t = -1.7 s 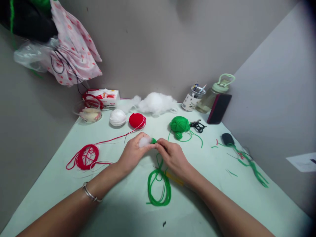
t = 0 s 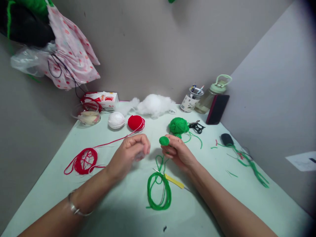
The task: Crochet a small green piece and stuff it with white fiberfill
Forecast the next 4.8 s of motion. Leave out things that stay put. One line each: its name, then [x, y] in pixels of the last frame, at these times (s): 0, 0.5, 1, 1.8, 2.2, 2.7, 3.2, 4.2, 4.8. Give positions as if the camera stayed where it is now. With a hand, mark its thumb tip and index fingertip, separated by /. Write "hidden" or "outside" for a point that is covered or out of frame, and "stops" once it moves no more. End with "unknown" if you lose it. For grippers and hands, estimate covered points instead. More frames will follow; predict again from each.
small green crocheted piece: [164, 141] [160, 144] [154, 146] [151, 146] [149, 158] [155, 159] stops
small white fiberfill tuft: [140, 155] [139, 152] [138, 148] [143, 146] [136, 138] [157, 148] [151, 153] [145, 150] [148, 152]
right hand: [161, 140]/[166, 147] [160, 142]/[162, 148] [154, 145]/[158, 151] [151, 151]/[155, 156] [150, 155]/[154, 162] [154, 153]/[160, 158] [157, 148]/[157, 152] [150, 152]/[152, 159] [157, 148]/[161, 152]

